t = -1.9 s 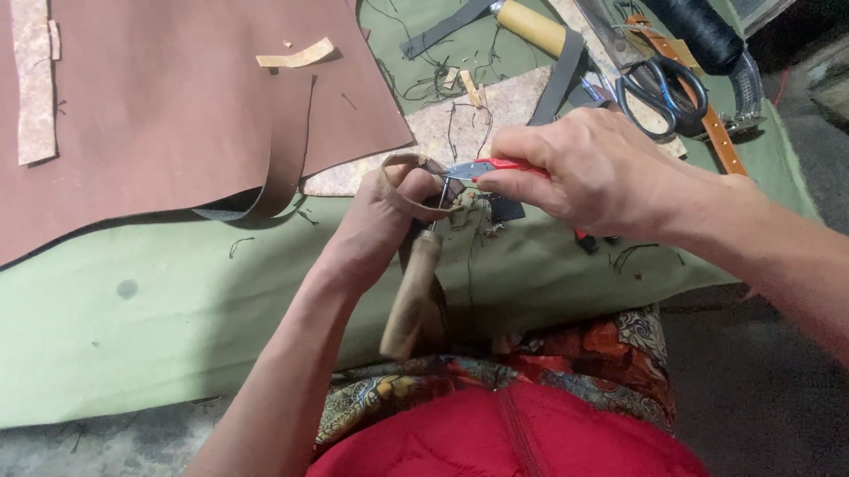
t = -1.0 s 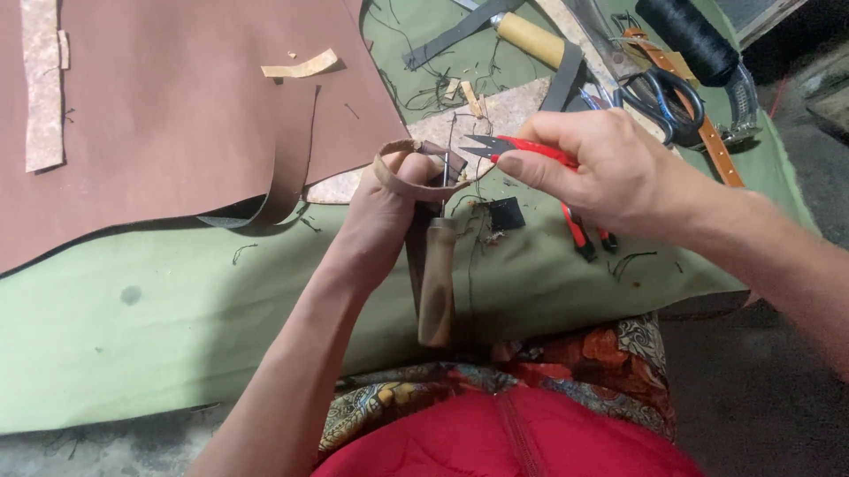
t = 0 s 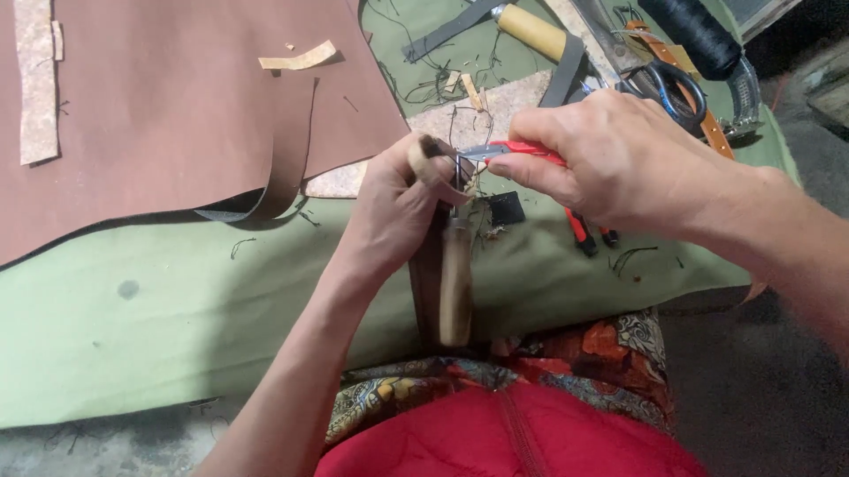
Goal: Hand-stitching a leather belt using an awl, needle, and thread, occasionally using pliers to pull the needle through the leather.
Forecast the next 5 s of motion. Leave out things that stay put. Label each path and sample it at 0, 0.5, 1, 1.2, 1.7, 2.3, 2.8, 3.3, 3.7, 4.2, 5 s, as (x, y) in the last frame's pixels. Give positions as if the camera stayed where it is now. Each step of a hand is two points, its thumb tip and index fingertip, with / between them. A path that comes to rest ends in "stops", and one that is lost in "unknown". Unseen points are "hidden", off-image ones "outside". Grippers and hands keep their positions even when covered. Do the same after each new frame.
red thread snips: (515, 150) (489, 180) (485, 154) (483, 157) (476, 171) (574, 118) (483, 158) (477, 167) (477, 170) (457, 174) (470, 196)
wooden-handled awl: (456, 268) (461, 250) (448, 262) (451, 263) (457, 265) (413, 278) (457, 259) (459, 265) (465, 264) (440, 242) (457, 262)
dark brown leather belt: (426, 265) (435, 279) (423, 273) (425, 273) (431, 281) (388, 260) (420, 268) (423, 272) (427, 274) (419, 273) (433, 276)
left hand: (449, 162)/(456, 176) (413, 157)/(428, 170) (422, 171)/(432, 183) (425, 160)/(433, 170) (426, 163)/(424, 193) (394, 196)/(400, 204) (417, 167)/(421, 179) (423, 167)/(422, 187) (423, 183)/(441, 196) (401, 164)/(417, 182) (425, 170)/(424, 167)
right hand: (498, 166)/(547, 167) (460, 165)/(497, 208) (462, 165)/(526, 179) (463, 170)/(513, 177) (460, 175)/(501, 189) (563, 102)/(581, 150) (464, 173)/(514, 179) (459, 176)/(506, 184) (459, 184)/(508, 176) (459, 225)/(453, 188) (461, 159)/(457, 212)

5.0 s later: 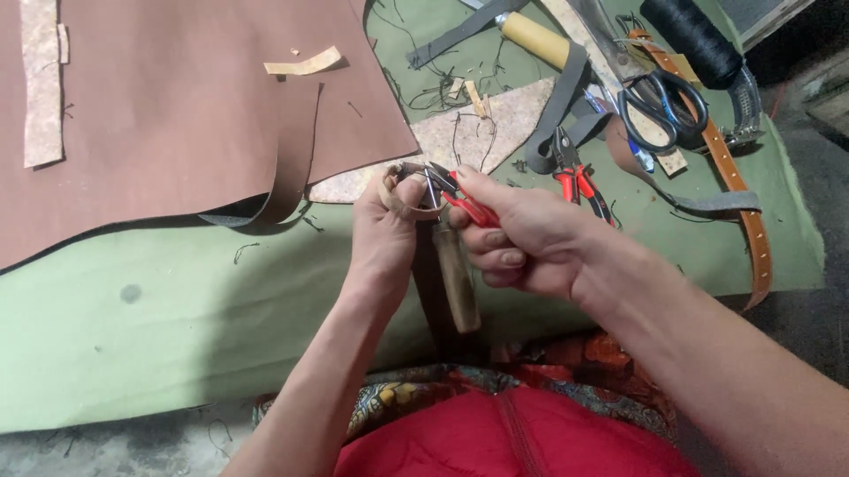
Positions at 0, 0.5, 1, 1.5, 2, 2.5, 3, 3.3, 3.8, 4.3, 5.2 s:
red thread snips: (467, 203) (463, 202) (483, 187) (646, 130) (592, 152) stops
wooden-handled awl: (454, 268) (452, 264) (452, 264) (446, 241) (449, 241) (447, 234) (457, 217) (452, 214) (441, 203) stops
left hand: (423, 176)/(422, 172) (421, 176)/(421, 171) (422, 175)/(425, 170) (401, 174)/(409, 176) (407, 172)/(413, 177) (408, 171)/(411, 172) (429, 168)/(432, 170) (416, 171)/(420, 191) (417, 187)/(423, 195) (419, 187)/(426, 191) (416, 188)/(426, 188)
right hand: (458, 165)/(454, 218) (453, 166)/(453, 216) (478, 147)/(475, 201) (645, 140)/(649, 131) (611, 154)/(618, 129) (440, 256)/(461, 229) (459, 227)/(467, 237) (444, 198)/(430, 219) (434, 201)/(454, 220) (445, 205)/(454, 238) (435, 206)/(425, 219)

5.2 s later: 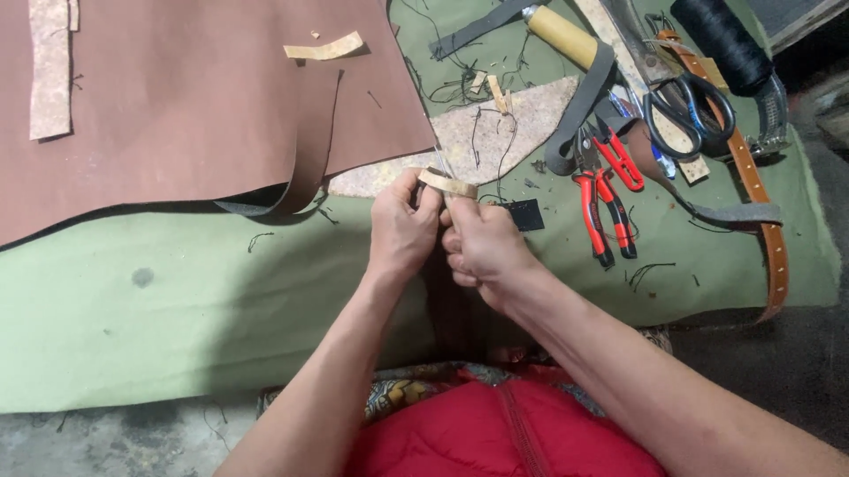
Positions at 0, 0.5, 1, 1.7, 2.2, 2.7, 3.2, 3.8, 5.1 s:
wooden-handled awl: (456, 207) (454, 229) (458, 214) (472, 209) (533, 190) (610, 112) (478, 64) (445, 204) (484, 241)
dark brown leather belt: (444, 291) (434, 283) (444, 281) (446, 274) (456, 257) (450, 252) (454, 250) (469, 271) (455, 268)
left hand: (430, 185)/(440, 186) (424, 172)/(433, 169) (435, 167)/(444, 170) (433, 162)/(442, 168) (477, 175)/(465, 142) (474, 152)/(456, 170) (473, 124)/(449, 135) (473, 132)/(476, 113) (486, 146)/(478, 132)
right hand: (450, 205)/(439, 218) (458, 209)/(438, 238) (454, 208)/(451, 245) (463, 211)/(490, 193) (502, 158)/(495, 144) (574, 101)/(501, 124) (522, 90)/(514, 80) (471, 183)/(489, 152) (481, 198)/(499, 207)

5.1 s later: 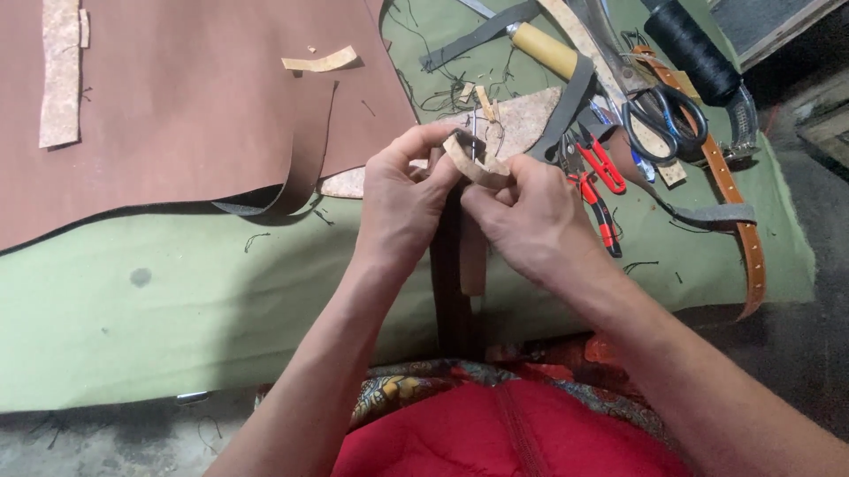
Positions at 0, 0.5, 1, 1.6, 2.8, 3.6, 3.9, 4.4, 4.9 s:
wooden-handled awl: (474, 238) (483, 240) (510, 249) (511, 221) (504, 231) (517, 212) (501, 243) (524, 233) (515, 259)
dark brown leather belt: (447, 265) (447, 282) (407, 265) (435, 257) (439, 265) (444, 268) (446, 270) (440, 269) (447, 274)
left hand: (474, 149)/(466, 135) (444, 164)/(443, 161) (371, 164)/(380, 160) (434, 148)/(436, 155) (442, 157)/(440, 163) (449, 166)/(437, 184) (456, 166)/(448, 178) (450, 168)/(444, 176) (461, 178)/(454, 196)
right hand: (470, 197)/(488, 207) (451, 186)/(452, 216) (484, 195)/(453, 220) (477, 164)/(453, 135) (476, 181)/(456, 159) (484, 181)/(446, 156) (482, 199)/(457, 163) (493, 193)/(452, 157) (482, 201)/(466, 162)

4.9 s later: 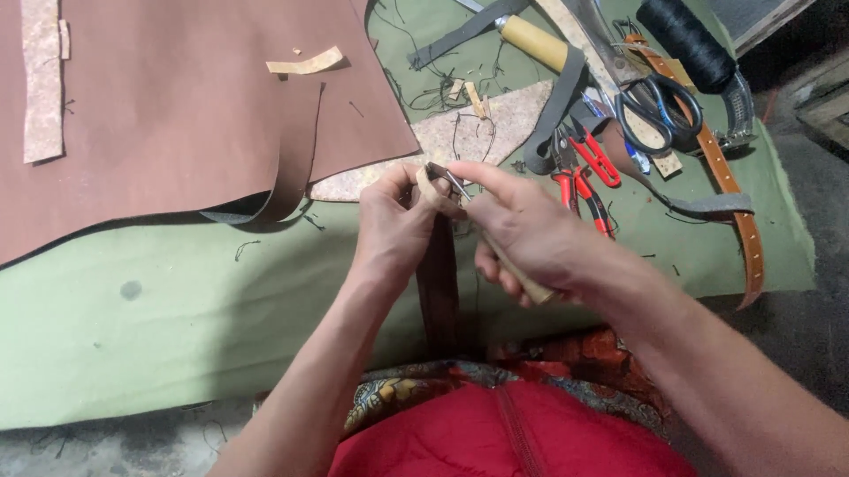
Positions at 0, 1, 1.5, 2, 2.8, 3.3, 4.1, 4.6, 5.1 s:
wooden-handled awl: (504, 258) (474, 212) (486, 261) (482, 254) (486, 234) (520, 226) (511, 209) (527, 211) (541, 212)
dark brown leather belt: (436, 276) (435, 276) (438, 274) (444, 281) (451, 274) (473, 265) (481, 258) (492, 251) (500, 254)
length of black thread: (455, 134) (455, 134) (455, 134) (455, 134) (455, 134) (455, 134) (455, 134) (455, 134) (478, 135)
left hand: (447, 177)/(441, 196) (445, 174)/(442, 176) (441, 179)/(444, 185) (445, 181)/(446, 188) (440, 190)/(435, 155) (399, 184)/(407, 166) (453, 90)/(464, 90) (454, 105)/(458, 110) (486, 98)/(466, 106)
right hand: (468, 200)/(452, 161) (462, 212)/(428, 171) (465, 205)/(438, 168) (466, 197)/(439, 171) (464, 211)/(464, 164) (507, 201)/(513, 155) (508, 207)/(502, 154) (528, 211)/(518, 162) (540, 212)/(531, 162)

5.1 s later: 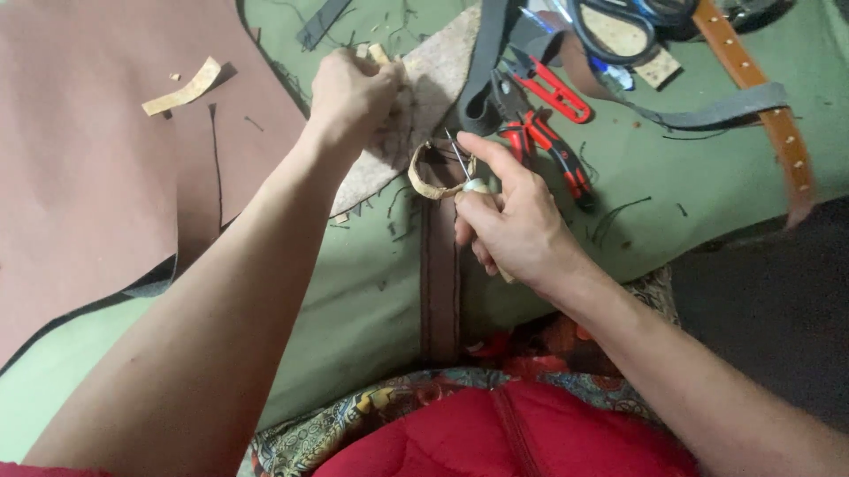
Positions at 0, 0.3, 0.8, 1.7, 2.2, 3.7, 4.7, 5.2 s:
wooden-handled awl: (479, 197) (487, 199) (468, 200) (462, 198) (429, 204) (394, 215) (394, 228) (397, 234)
dark brown leather belt: (440, 258) (447, 265) (439, 268) (439, 268) (426, 277) (417, 287) (416, 299) (417, 301)
length of black thread: (398, 113) (406, 117) (396, 110) (401, 117) (381, 140) (356, 160) (342, 166) (328, 178)
small tan leather scrap: (379, 56) (379, 56) (379, 56) (379, 56) (365, 106) (361, 129) stops
left hand: (398, 63)/(382, 77) (409, 93)/(396, 95) (402, 69)/(385, 103) (397, 98)/(380, 115) (373, 138)/(362, 136) (347, 164)/(353, 170) (327, 172)/(334, 153) (294, 180)/(300, 152)
right hand: (470, 203)/(459, 134) (480, 207)/(472, 136) (462, 208)/(445, 137) (450, 210)/(445, 144) (411, 217)/(404, 157) (379, 227)/(370, 180) (378, 240)/(367, 191) (384, 245)/(374, 200)

